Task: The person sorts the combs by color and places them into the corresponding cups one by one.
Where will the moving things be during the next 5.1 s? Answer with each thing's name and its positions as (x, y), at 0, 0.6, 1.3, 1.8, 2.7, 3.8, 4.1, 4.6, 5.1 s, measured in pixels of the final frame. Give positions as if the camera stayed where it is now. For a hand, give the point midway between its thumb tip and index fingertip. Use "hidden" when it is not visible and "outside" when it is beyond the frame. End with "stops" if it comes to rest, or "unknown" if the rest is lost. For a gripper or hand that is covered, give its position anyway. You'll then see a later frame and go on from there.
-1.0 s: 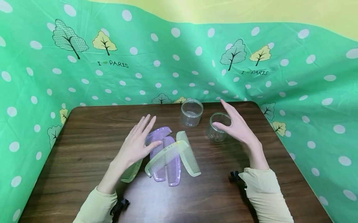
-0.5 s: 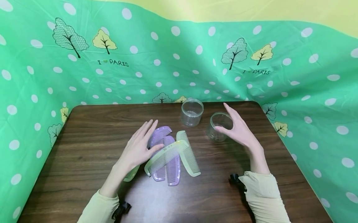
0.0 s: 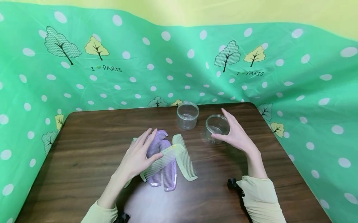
light green comb with yellow print: (163, 161) (163, 161) (164, 159) (164, 160) (161, 163) (181, 128) (188, 117) (197, 109) (202, 116)
clear cup: (216, 129) (216, 129) (214, 132) (212, 134) hidden (207, 136) stops
left hand: (164, 143) (168, 149) (172, 154) (173, 157) (174, 156) (184, 121) (190, 111) (198, 104) (203, 113)

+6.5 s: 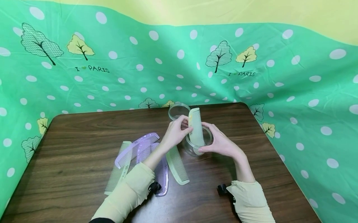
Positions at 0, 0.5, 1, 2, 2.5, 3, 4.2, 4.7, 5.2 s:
light green comb: (176, 163) (176, 163) (176, 163) (176, 163) (176, 163) (179, 162) (180, 162) (178, 160) (177, 155)
left hand: (197, 125) (193, 124) (183, 128) (179, 138) (183, 145) (184, 147) (180, 145) (180, 144) (177, 138)

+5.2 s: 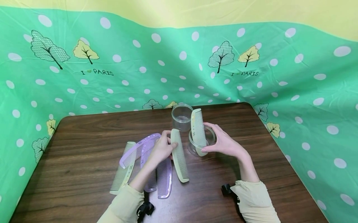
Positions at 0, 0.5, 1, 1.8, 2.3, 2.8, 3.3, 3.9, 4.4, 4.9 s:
light green comb: (180, 155) (178, 149) (181, 138) (188, 120) (192, 117) (195, 120) (196, 125) (197, 130) stops
left hand: (180, 138) (180, 132) (183, 123) (188, 109) (192, 108) (196, 111) (197, 114) (198, 120) (199, 124) (193, 123)

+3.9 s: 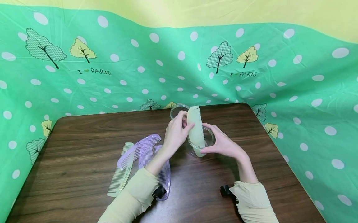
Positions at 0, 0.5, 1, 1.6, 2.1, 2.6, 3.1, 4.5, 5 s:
left hand: (197, 120) (197, 125) (191, 124) (173, 126) (156, 132) (137, 142) (128, 151) (128, 168) (125, 168)

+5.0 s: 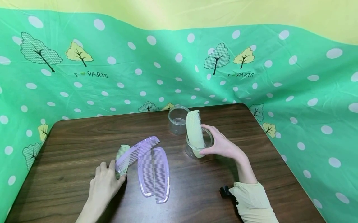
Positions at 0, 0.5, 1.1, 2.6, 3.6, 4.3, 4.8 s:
light green comb: (118, 170) (116, 171) (111, 167) (109, 159) (134, 142) (157, 132) (172, 126)
left hand: (123, 171) (122, 173) (116, 171) (111, 161) (137, 143) (158, 135) (175, 130)

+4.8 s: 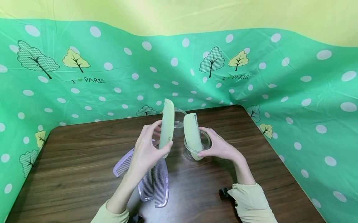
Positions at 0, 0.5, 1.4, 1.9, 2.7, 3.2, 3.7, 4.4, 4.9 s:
light green comb: (167, 128) (181, 123) (195, 121) (196, 125) (195, 129) (194, 132) (193, 134) stops
left hand: (172, 133) (186, 128) (200, 124) (202, 126) (200, 131) (198, 133) (198, 136) (191, 134) (180, 133)

